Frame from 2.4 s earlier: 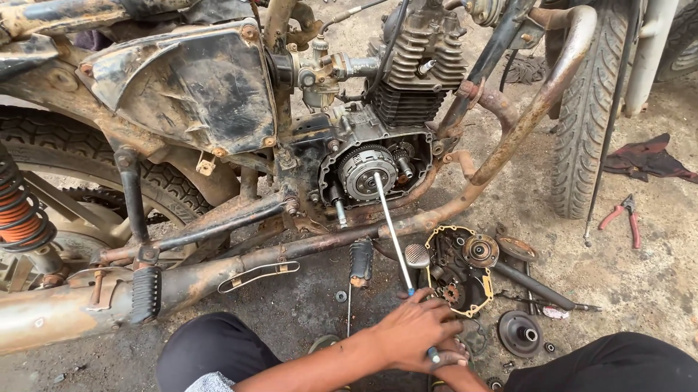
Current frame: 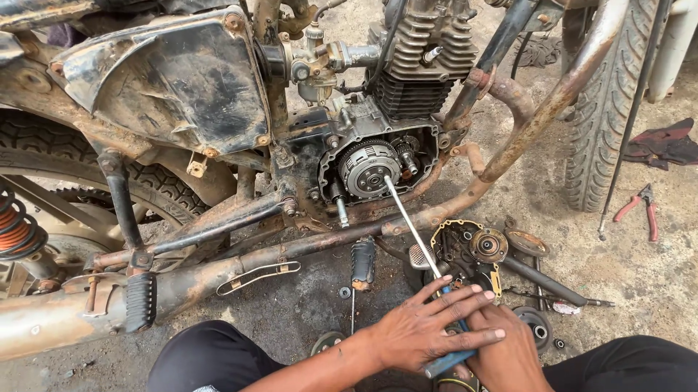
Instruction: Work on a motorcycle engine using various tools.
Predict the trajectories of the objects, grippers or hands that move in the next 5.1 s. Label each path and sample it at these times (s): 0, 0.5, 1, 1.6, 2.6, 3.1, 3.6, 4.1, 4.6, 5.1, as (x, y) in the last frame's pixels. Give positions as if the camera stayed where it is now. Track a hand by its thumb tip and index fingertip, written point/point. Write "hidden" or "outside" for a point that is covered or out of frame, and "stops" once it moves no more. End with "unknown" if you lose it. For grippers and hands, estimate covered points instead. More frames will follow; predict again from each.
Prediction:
long L-shaped socket wrench with blue handle: (433, 267) (422, 272) (409, 277) (434, 270) (423, 275) (432, 273) (436, 269) (405, 274) (425, 275) (425, 275)
left hand: (469, 381)/(497, 331) (490, 344)/(494, 335) (462, 384)/(474, 332) (451, 260)/(431, 248) (429, 271)/(428, 254) (477, 390)/(504, 338) (510, 342)/(507, 331) (458, 374)/(470, 330) (458, 373)/(434, 282) (455, 355)/(439, 277)

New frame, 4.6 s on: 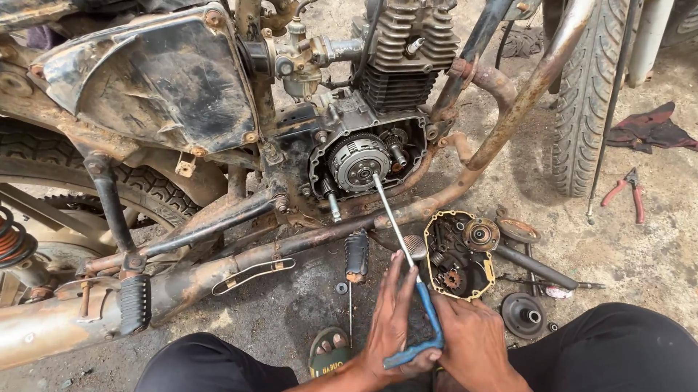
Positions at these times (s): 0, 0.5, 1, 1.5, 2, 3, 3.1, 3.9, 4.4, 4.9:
long L-shaped socket wrench with blue handle: (412, 267) (413, 267) (423, 264) (427, 265) (411, 265) (423, 262) (421, 262) (422, 264) (406, 268) (406, 272)
left hand: (444, 363)/(419, 274) (442, 345)/(425, 269) (460, 345)/(502, 330) (475, 339)/(498, 326) (471, 338)/(480, 325) (420, 276)/(423, 256) (418, 278)/(422, 258) (458, 345)/(493, 332) (463, 336)/(464, 323) (419, 369)/(471, 322)
right hand: (433, 342)/(430, 292) (438, 341)/(432, 280) (443, 336)/(438, 304) (443, 335)/(457, 302) (439, 333)/(454, 302) (441, 319)/(443, 274) (440, 328)/(441, 275) (446, 333)/(446, 311) outside/(426, 379) (428, 327)/(429, 310)

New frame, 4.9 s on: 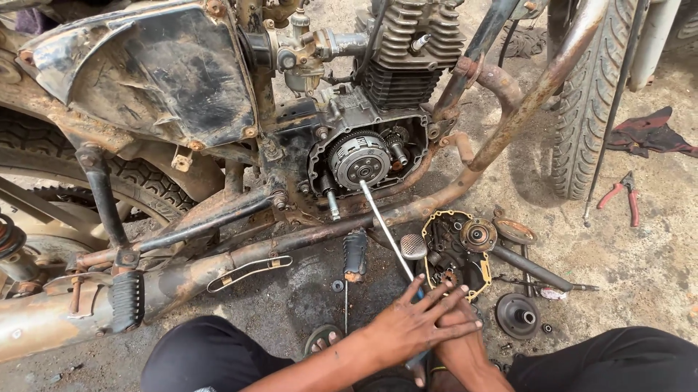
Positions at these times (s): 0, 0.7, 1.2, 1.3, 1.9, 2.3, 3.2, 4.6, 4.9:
long L-shaped socket wrench with blue handle: (408, 271) (396, 269) (404, 265) (403, 264) (427, 260) (430, 246) (430, 242) (433, 255) (423, 246)
left hand: (419, 371)/(474, 325) (437, 359)/(467, 343) (448, 346)/(471, 335) (453, 343)/(469, 335) (432, 331)/(451, 279) (439, 294)/(448, 255) (407, 249)/(425, 229) (451, 291)/(445, 309) (438, 290)/(434, 308)
right hand: (428, 327)/(429, 310) outside/(413, 375) unknown

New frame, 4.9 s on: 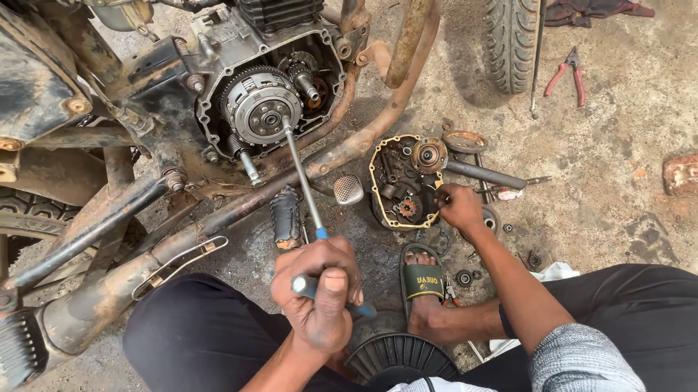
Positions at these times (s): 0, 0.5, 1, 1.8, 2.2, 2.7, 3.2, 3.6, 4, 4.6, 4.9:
long L-shaped socket wrench with blue handle: (314, 211) (308, 215) (308, 213) (307, 212) (308, 213) (308, 213) (310, 214) (312, 217) (314, 219) (306, 235) (291, 247)
small metal pin: hidden hidden hidden hidden hidden hidden hidden hidden (391, 175) (380, 160) (371, 165)
left hand: (332, 268)/(348, 281) (362, 288)/(351, 293) (364, 294)/(353, 298) (361, 289)/(351, 295) (360, 292)/(351, 297) (363, 293)/(353, 299) (366, 295)/(354, 300) (370, 297)/(359, 303) (369, 291)/(357, 298) (345, 289)/(349, 300) (315, 297)/(329, 305)
right hand: (440, 203)/(437, 197) (405, 210)/(394, 205) (399, 211)/(395, 207) (397, 208)/(389, 203) (398, 213)/(391, 205) (397, 212)/(392, 202) (397, 215)/(394, 207) (396, 213)/(396, 210) (394, 173)/(393, 171) (390, 157)/(386, 151) (381, 164)/(377, 157)

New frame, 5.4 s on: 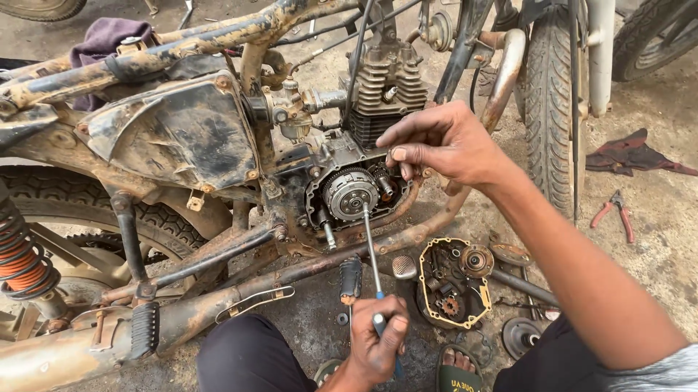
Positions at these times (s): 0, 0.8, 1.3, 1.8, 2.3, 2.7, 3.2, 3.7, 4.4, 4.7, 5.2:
long L-shaped socket wrench with blue handle: (377, 283) (391, 299) (388, 299) (390, 302) (399, 312) stops
small metal pin: (390, 151) (395, 89) (376, 119) (398, 140) (531, 180) (570, 186) (562, 202) (588, 204) (599, 207) (563, 192) hidden
left hand: (399, 316)/(401, 333) (439, 331)/(425, 346) (444, 335)/(432, 349) (469, 331)/(440, 346) (476, 331)/(449, 343) (477, 334)/(448, 347) (478, 337)/(452, 350) (480, 339)/(452, 352) (481, 338)/(451, 355) (482, 342)/(448, 354) (477, 351)/(448, 359)
right hand: (399, 149)/(390, 140) (411, 89)/(403, 70) (388, 118)/(388, 107) (407, 147)/(420, 127) (563, 215)/(583, 199) (607, 245)/(641, 233) (591, 256)/(626, 251) (611, 262)/(652, 255) (618, 262)/(661, 252) (583, 224)/(617, 210) (497, 233)/(505, 226)

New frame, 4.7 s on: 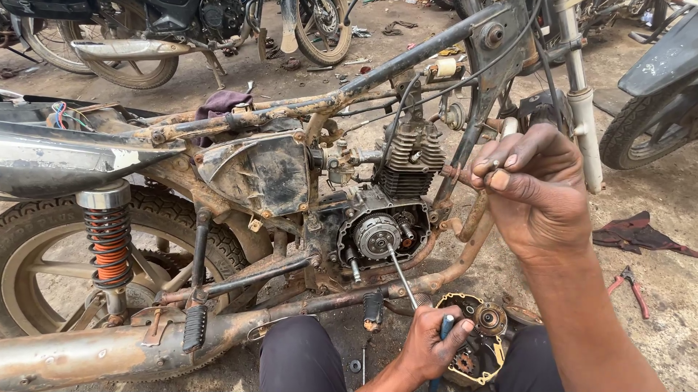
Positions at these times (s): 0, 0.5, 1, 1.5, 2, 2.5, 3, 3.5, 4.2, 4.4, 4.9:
long L-shaped socket wrench with blue handle: (412, 298) (410, 301) (413, 298) (417, 285) (412, 291) (409, 328) (423, 296) (416, 311) (412, 311) (411, 316) (409, 305)
left hand: (474, 322)/(448, 337) (471, 333)/(448, 345) (469, 330)/(451, 337) (474, 326)/(456, 329) (457, 316)/(455, 292) (394, 273)/(386, 263) (419, 310)/(408, 257) (461, 350)/(466, 351) (479, 356)/(469, 348) (476, 369)/(468, 363) (454, 381)/(458, 328)
right hand: (503, 181)/(518, 175) (491, 252)/(497, 247) (506, 285)/(505, 279) (509, 280)/(496, 269) (416, 382)/(419, 345) outside/(422, 332) (459, 351)/(429, 297) (433, 390)/(432, 367) (430, 363)/(436, 345) (424, 356)/(434, 338) (443, 384)/(447, 358)

